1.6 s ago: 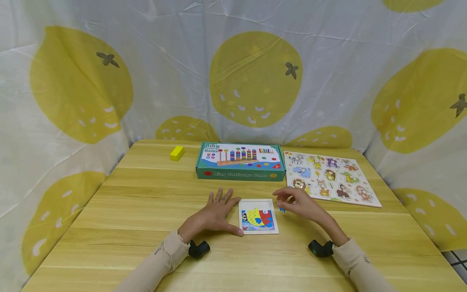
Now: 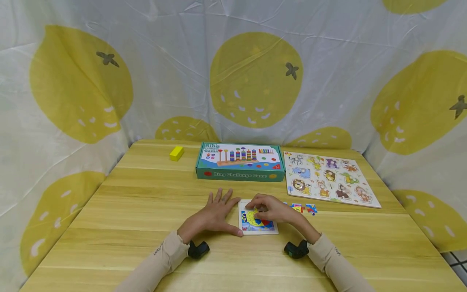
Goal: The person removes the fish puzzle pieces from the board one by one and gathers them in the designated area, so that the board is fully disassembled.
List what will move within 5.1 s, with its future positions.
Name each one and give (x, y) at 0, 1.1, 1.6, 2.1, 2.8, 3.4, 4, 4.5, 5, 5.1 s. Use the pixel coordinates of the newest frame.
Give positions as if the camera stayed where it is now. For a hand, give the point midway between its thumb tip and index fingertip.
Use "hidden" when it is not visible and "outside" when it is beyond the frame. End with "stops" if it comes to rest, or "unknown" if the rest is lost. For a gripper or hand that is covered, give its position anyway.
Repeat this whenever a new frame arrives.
yellow and blue puzzle piece with fish eye: (247, 217) (247, 216) (247, 216) (247, 216) (247, 216) (247, 216) (247, 215) (248, 214) (255, 213) (258, 213)
right hand: (245, 213) (246, 216) (246, 216) (245, 215) (245, 215) (244, 213) (245, 212) (245, 212) (253, 211) (257, 211)

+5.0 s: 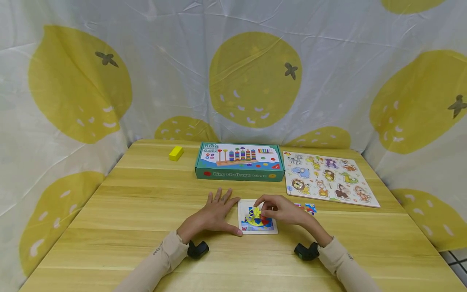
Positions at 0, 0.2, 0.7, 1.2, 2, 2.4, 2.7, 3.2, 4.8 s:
yellow and blue puzzle piece with fish eye: (254, 213) (258, 212) (272, 213) (282, 217) (286, 219) stops
right hand: (253, 211) (257, 211) (271, 212) (282, 216) (286, 218) (286, 218) (286, 218) (283, 215) (252, 209)

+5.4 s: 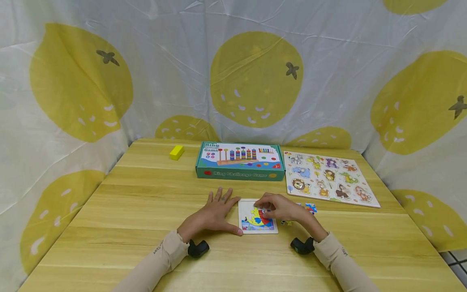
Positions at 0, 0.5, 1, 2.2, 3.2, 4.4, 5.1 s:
yellow puzzle piece with blue fin patch: (256, 216) (256, 216) (257, 215) (256, 211) (260, 211) (290, 214) (300, 218)
right hand: (253, 212) (253, 213) (254, 212) (252, 208) (256, 207) (286, 211) (297, 214)

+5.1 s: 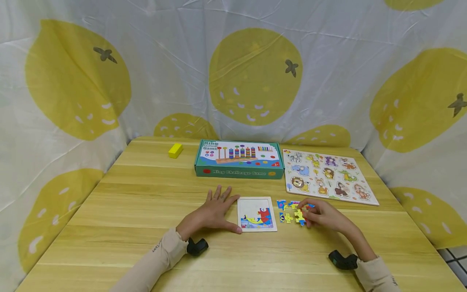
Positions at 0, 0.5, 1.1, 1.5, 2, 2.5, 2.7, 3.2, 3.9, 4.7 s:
right hand: (296, 213) (296, 214) (295, 212) (287, 207) (278, 207) (268, 206) (264, 206) (259, 208) (259, 214) (259, 215)

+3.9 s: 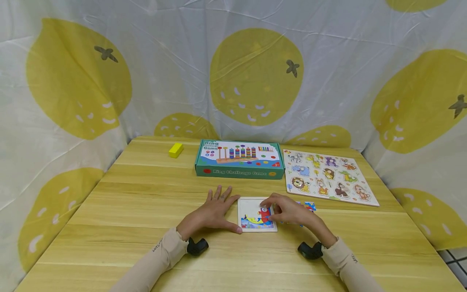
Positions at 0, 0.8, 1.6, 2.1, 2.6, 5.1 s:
red and blue puzzle piece: (266, 213) (266, 213) (265, 210) (267, 210) (272, 209) (313, 215)
right hand: (260, 214) (259, 215) (259, 212) (260, 212) (264, 212) (306, 217)

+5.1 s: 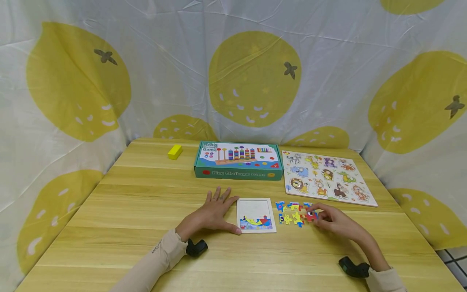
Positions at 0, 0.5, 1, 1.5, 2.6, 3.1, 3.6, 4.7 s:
right hand: (305, 218) (308, 220) (308, 220) (307, 219) (281, 214) (269, 212) (257, 210) (245, 217)

